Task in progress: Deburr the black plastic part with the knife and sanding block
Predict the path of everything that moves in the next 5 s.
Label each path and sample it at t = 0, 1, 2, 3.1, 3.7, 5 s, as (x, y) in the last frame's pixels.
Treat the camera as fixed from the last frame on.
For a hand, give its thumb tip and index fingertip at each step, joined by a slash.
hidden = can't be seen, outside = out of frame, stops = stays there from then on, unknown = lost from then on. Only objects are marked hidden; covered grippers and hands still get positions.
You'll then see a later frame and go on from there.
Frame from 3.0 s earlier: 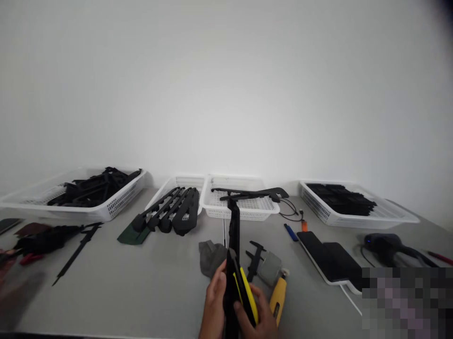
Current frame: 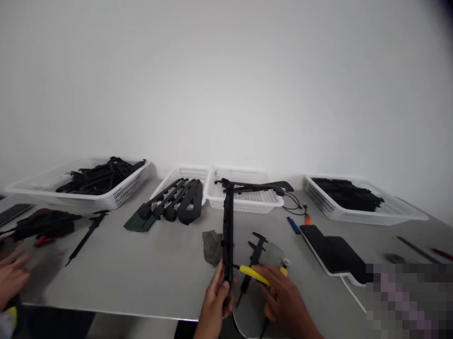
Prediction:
long black plastic part: (229, 245) (235, 233) (245, 225) (233, 228) (231, 235) (238, 244)
yellow and black utility knife: (255, 276) (261, 281) (261, 280) (266, 275) (263, 272) (265, 264)
left hand: (226, 279)/(222, 260) (230, 278)/(236, 273) (230, 263)/(231, 276) (229, 267)/(231, 273) (233, 271)/(231, 255) (240, 274)/(234, 261)
right hand: (259, 285)/(251, 271) (262, 288)/(255, 273) (261, 289)/(255, 275) (265, 283)/(259, 269) (263, 278)/(258, 266) (270, 270)/(267, 262)

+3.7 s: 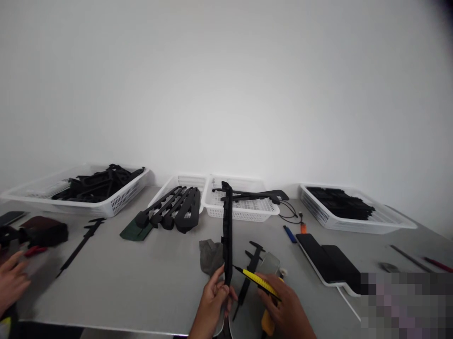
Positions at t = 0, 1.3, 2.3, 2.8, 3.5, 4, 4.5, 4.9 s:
long black plastic part: (228, 243) (234, 253) (233, 254) (232, 255) (232, 253) (232, 253) (234, 256) (229, 265)
yellow and black utility knife: (260, 282) (261, 273) (261, 273) (258, 276) (258, 284) (256, 282) (262, 273) (259, 278)
left hand: (229, 280)/(227, 265) (236, 283)/(230, 271) (232, 283)/(225, 261) (234, 284)/(227, 261) (238, 291)/(226, 263) (240, 291)/(226, 262) (241, 294)/(225, 261) (232, 280)/(228, 266)
right hand: (259, 288)/(255, 275) (266, 280)/(263, 271) (266, 281)/(262, 270) (263, 285)/(259, 271) (259, 295)/(258, 276) (259, 293)/(257, 276) (265, 283)/(261, 268) (262, 286)/(257, 273)

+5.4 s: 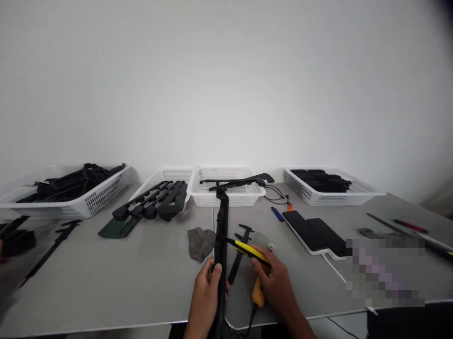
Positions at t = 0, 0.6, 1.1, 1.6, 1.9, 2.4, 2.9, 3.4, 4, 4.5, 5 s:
long black plastic part: (221, 258) (219, 258) (218, 259) (221, 278) (221, 274) (218, 275) (222, 274) (222, 276) stops
yellow and black utility knife: (251, 252) (248, 253) (248, 251) (243, 258) (249, 251) (247, 254) (248, 259) (253, 253) (258, 250) (253, 252) (257, 251)
left hand: (224, 260)/(224, 270) (220, 260)/(219, 252) (219, 264)/(211, 245) (220, 258)/(212, 246) (222, 263)/(217, 248) (222, 262)/(221, 255) (230, 266)/(232, 260) (225, 263)/(220, 257) (222, 263)/(220, 260) (224, 263)/(222, 260) (223, 265)/(218, 257)
right hand: (253, 259)/(250, 248) (251, 258)/(247, 246) (252, 257)/(247, 245) (247, 265)/(241, 253) (251, 257)/(247, 245) (251, 261)/(246, 249) (252, 264)/(246, 253) (256, 260)/(252, 248) (261, 257)/(257, 247) (257, 259)/(252, 249) (260, 257)/(256, 247)

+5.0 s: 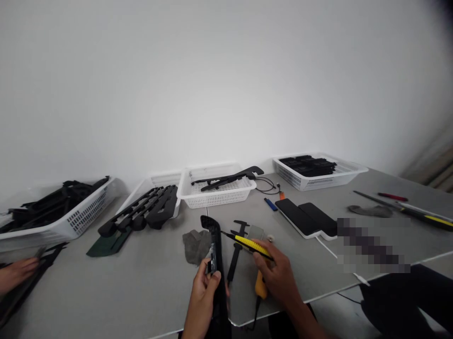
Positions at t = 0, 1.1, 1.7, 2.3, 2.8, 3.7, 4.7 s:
long black plastic part: (219, 281) (225, 285) (227, 284) (229, 284) (226, 284) (221, 282) (222, 280)
yellow and black utility knife: (252, 246) (259, 248) (258, 246) (257, 245) (254, 250) (253, 253) (249, 258)
left hand: (219, 267)/(215, 258) (227, 266)/(224, 277) (230, 268)/(230, 269) (234, 272)/(233, 273) (231, 270)/(230, 270) (222, 267)/(213, 254) (222, 269)/(215, 250)
right hand: (256, 251)/(251, 242) (262, 252)/(257, 243) (262, 251)/(256, 243) (260, 252)/(255, 243) (259, 255)/(252, 248) (259, 256)/(252, 252) (249, 261)/(246, 256)

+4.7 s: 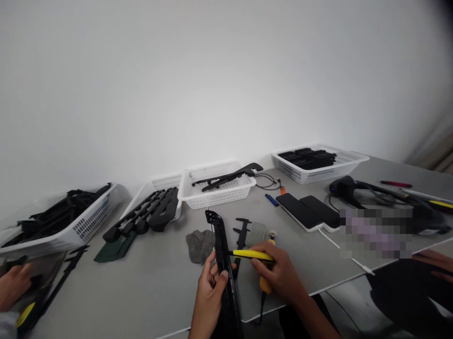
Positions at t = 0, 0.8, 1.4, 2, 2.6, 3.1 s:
long black plastic part: (226, 278) (226, 271) (222, 269) (219, 268) (217, 268) (217, 261)
yellow and black utility knife: (252, 255) (253, 249) (255, 243) (252, 252) (251, 252) (251, 255)
left hand: (226, 267)/(218, 249) (225, 269)/(220, 247) (222, 266)/(218, 249) (216, 263)/(211, 247) stops
right hand: (252, 258)/(249, 254) (252, 252)/(250, 248) (256, 247)/(252, 241) (249, 256)/(254, 257) (249, 256)/(250, 255) (250, 260)/(251, 257)

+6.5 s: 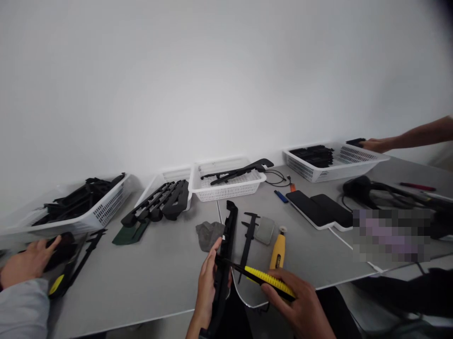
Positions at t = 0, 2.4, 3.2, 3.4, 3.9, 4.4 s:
long black plastic part: hidden (232, 253) (233, 244) (232, 244) (228, 243) (228, 242)
yellow and black utility knife: (268, 281) hidden (273, 258) (269, 245) (270, 271) (275, 277)

